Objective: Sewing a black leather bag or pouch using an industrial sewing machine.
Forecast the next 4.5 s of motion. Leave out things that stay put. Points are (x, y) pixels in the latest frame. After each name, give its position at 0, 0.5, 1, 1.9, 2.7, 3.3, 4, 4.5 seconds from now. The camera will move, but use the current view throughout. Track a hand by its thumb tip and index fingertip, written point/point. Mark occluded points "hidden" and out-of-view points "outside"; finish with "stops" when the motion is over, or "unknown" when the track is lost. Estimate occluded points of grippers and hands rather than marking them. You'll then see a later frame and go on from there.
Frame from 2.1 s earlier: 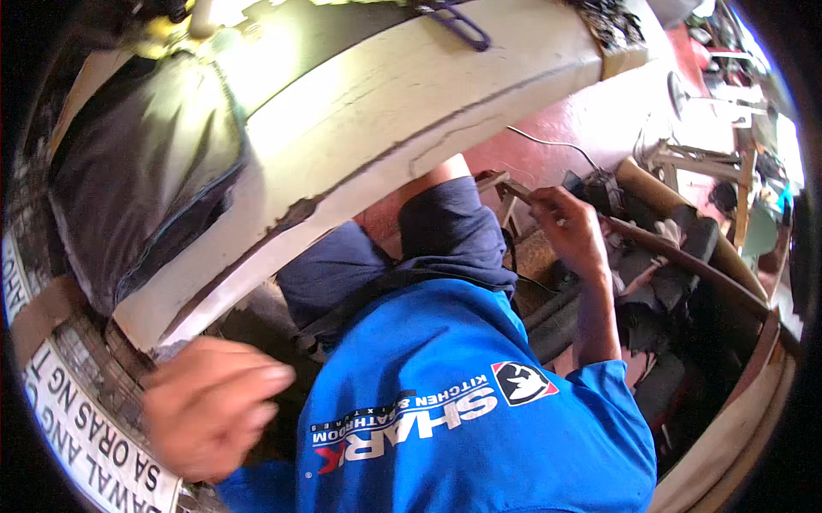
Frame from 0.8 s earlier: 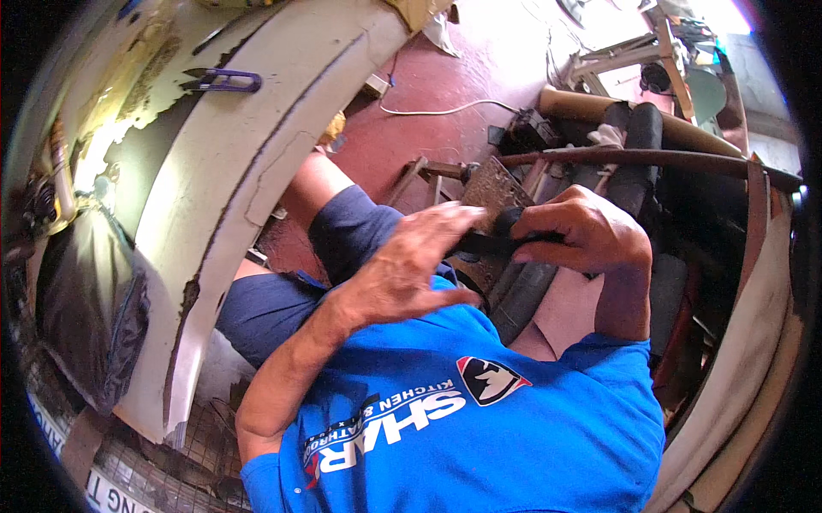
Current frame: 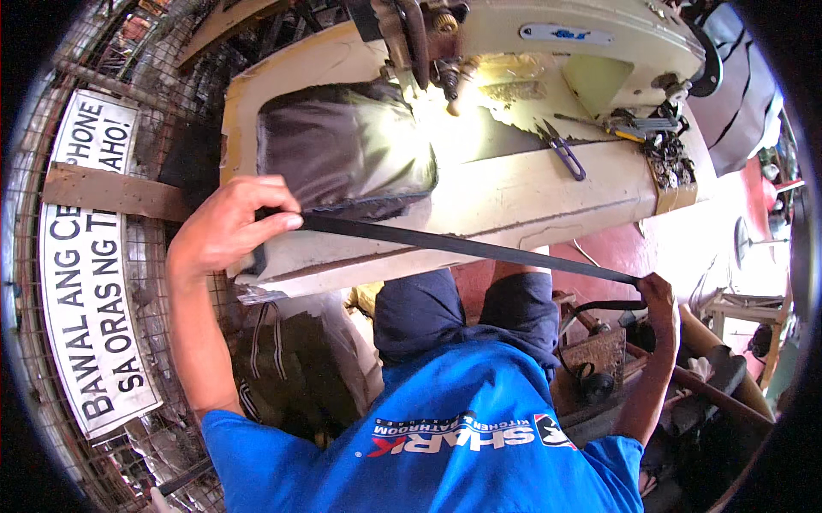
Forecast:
black binding tape: (469, 248) (547, 328) (434, 342) (506, 183) (449, 151) (474, 158) (463, 148) (475, 165)
left hand: (297, 229)/(284, 221) (378, 386)/(374, 376) (390, 343)/(402, 344) (388, 149)/(376, 157) (406, 132)/(392, 137) (455, 184)/(463, 155) (445, 173)/(451, 149) (447, 172)/(455, 141)
right hand: (642, 281)/(643, 291) (629, 282)/(631, 260) (476, 359)/(477, 351) (615, 227)/(614, 243) (470, 164)/(472, 163) (487, 176)/(489, 165) (486, 196)/(478, 161) (490, 200)/(490, 166)

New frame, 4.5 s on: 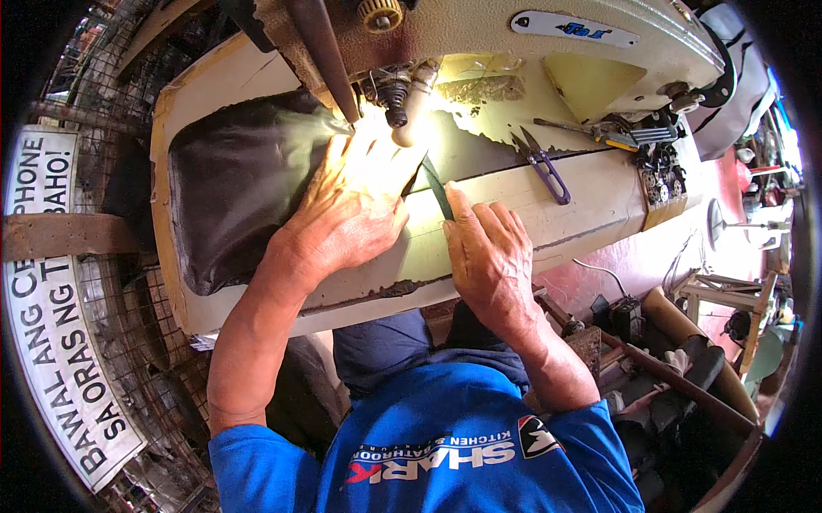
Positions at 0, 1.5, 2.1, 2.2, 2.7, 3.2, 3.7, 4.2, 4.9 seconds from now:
dark gray fabric pouch: (263, 186) (237, 184) (234, 187) (233, 189) (238, 177) (237, 152) (232, 150) (230, 148) (249, 157)
black binding tape: (437, 190) (382, 162) (384, 183) (382, 185) (384, 186) (380, 187) (426, 235) (426, 235) (373, 156)
left hand: (403, 198)/(412, 157) (382, 247)/(376, 178) (390, 242)/(375, 176) (387, 241)/(369, 177) (383, 242)/(377, 171) (363, 218)/(368, 175) (385, 224)/(378, 160) (388, 214)/(378, 160) (298, 244)/(301, 211)
right hand: (455, 229)/(456, 188) (397, 184)/(401, 177) (400, 198)/(395, 183) (402, 199)/(395, 184) (408, 204)/(388, 179) (400, 197)/(386, 165) (405, 163)/(409, 153) (420, 169)/(411, 145) (399, 205)/(371, 177)

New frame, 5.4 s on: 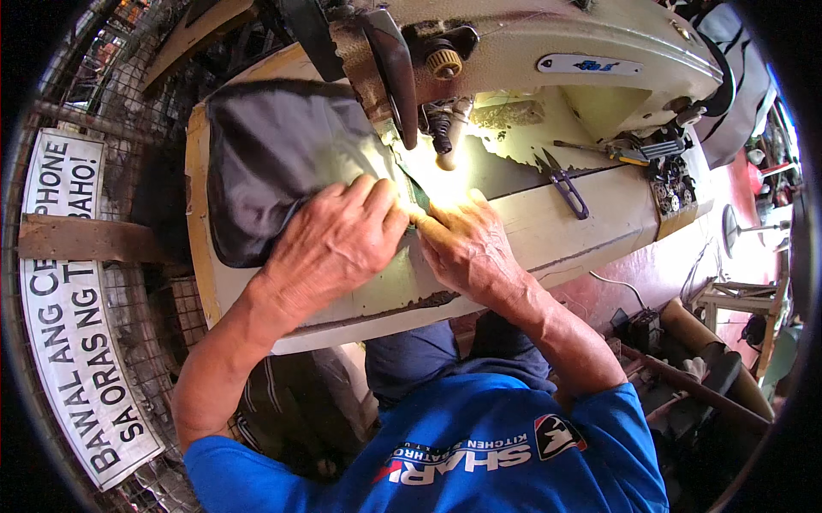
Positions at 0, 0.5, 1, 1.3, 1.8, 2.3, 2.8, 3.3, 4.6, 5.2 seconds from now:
dark gray fabric pouch: (295, 160) (296, 171) (293, 166) (294, 175) (303, 177) (296, 153) (288, 143) (288, 125) (262, 164) (294, 162)
black binding tape: (414, 190) (425, 203) (412, 210) (408, 184) (410, 190) (404, 187) (418, 187) (419, 211) (401, 223) (401, 183)
left hand: (381, 234)/(393, 208) (371, 231)/(387, 215) (373, 230)/(389, 214) (377, 234)/(391, 212) (399, 247)/(398, 213) (386, 222)/(379, 196) (347, 197)/(358, 181) (370, 186)/(366, 168) (358, 217)/(378, 190) (382, 213)/(385, 196)
right hand: (425, 237)/(422, 224) (438, 230)/(446, 210) (425, 239)/(428, 225) (426, 245)/(416, 212) (440, 254)/(418, 216) (430, 218)/(418, 201) (423, 208)/(416, 160) (422, 218)/(437, 225) (399, 238)/(412, 234) (420, 240)/(418, 225)

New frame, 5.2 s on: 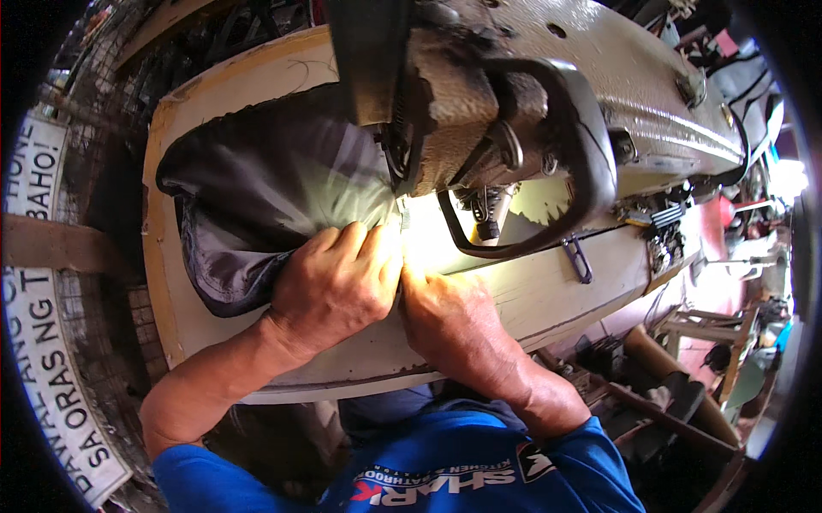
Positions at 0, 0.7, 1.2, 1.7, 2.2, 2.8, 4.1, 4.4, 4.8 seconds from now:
dark gray fabric pouch: (276, 192) (272, 188) (275, 204) (271, 207) (250, 162) (227, 189) (273, 233) (277, 240) (282, 249)
black binding tape: (403, 231) (412, 247) (402, 258) (412, 250) (407, 245) (407, 245) (434, 349) (441, 334) (442, 330)
left hand: (379, 265)/(384, 245) (381, 256)/(379, 239) (384, 272)/(387, 240) (380, 267)/(387, 235) (340, 251)/(351, 217) (358, 272)/(367, 254) (389, 294)/(389, 291) (405, 282)/(406, 269) (408, 286)/(408, 267)
right hand: (417, 295)/(416, 278) (410, 284)/(417, 233) (416, 275)/(414, 240) (414, 271)/(416, 230) (366, 330)/(388, 251) (326, 285)/(322, 249) (415, 273)/(413, 262) (415, 262)/(421, 239) (419, 280)/(417, 237)

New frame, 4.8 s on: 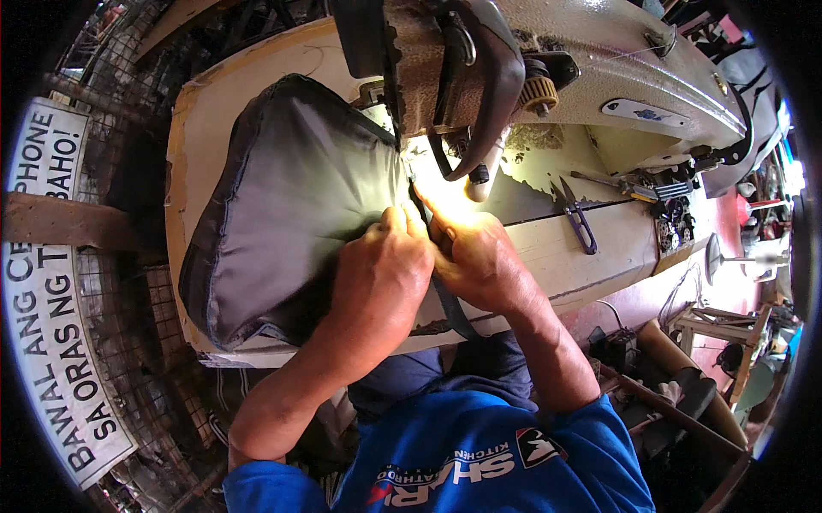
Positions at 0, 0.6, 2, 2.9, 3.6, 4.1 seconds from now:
dark gray fabric pouch: (293, 212) (298, 218) (301, 214) (307, 216) (304, 195) (299, 185)
black binding tape: (443, 292) (458, 303) (455, 298) (440, 284) (448, 280) (434, 249)
left hand: (412, 249)/(411, 231) (424, 257)/(424, 245) (424, 265)/(422, 256) (409, 299)/(416, 265) (410, 276)/(409, 247) (399, 278)/(404, 249)
right hand: (422, 244)/(421, 203) (424, 234)/(416, 207) (426, 232)/(420, 212) (431, 260)/(426, 226) (440, 239)/(419, 198) (437, 267)/(449, 248)

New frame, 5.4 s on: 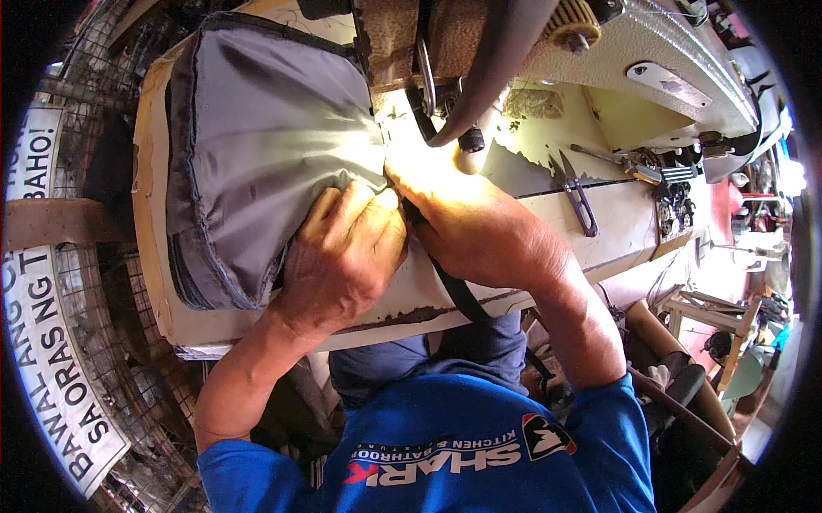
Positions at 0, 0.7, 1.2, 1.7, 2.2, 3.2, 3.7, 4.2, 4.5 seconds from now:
dark gray fabric pouch: (272, 154) (269, 139) (268, 147) (272, 128) (265, 105) (271, 120) (270, 115) (268, 102) (263, 95)
black binding tape: (450, 285) (414, 233) (410, 253) (433, 278) (431, 275) (398, 208) (416, 274) (436, 291) (409, 186)
left hand: (391, 243)/(390, 219) (393, 245)/(395, 207) (391, 247)/(391, 222) (389, 228)/(388, 208) (378, 214)/(381, 185) (370, 230)/(373, 207) (373, 222)/(384, 197) (373, 201)/(380, 170) (341, 203)/(337, 168)
right hand: (421, 214)/(403, 183) (414, 240)/(422, 218) (413, 240)/(402, 206) (417, 219)/(400, 178) (404, 210)/(406, 169) (403, 230)/(400, 197) (414, 221)/(407, 202) (406, 201)/(399, 162) (408, 225)/(416, 172)

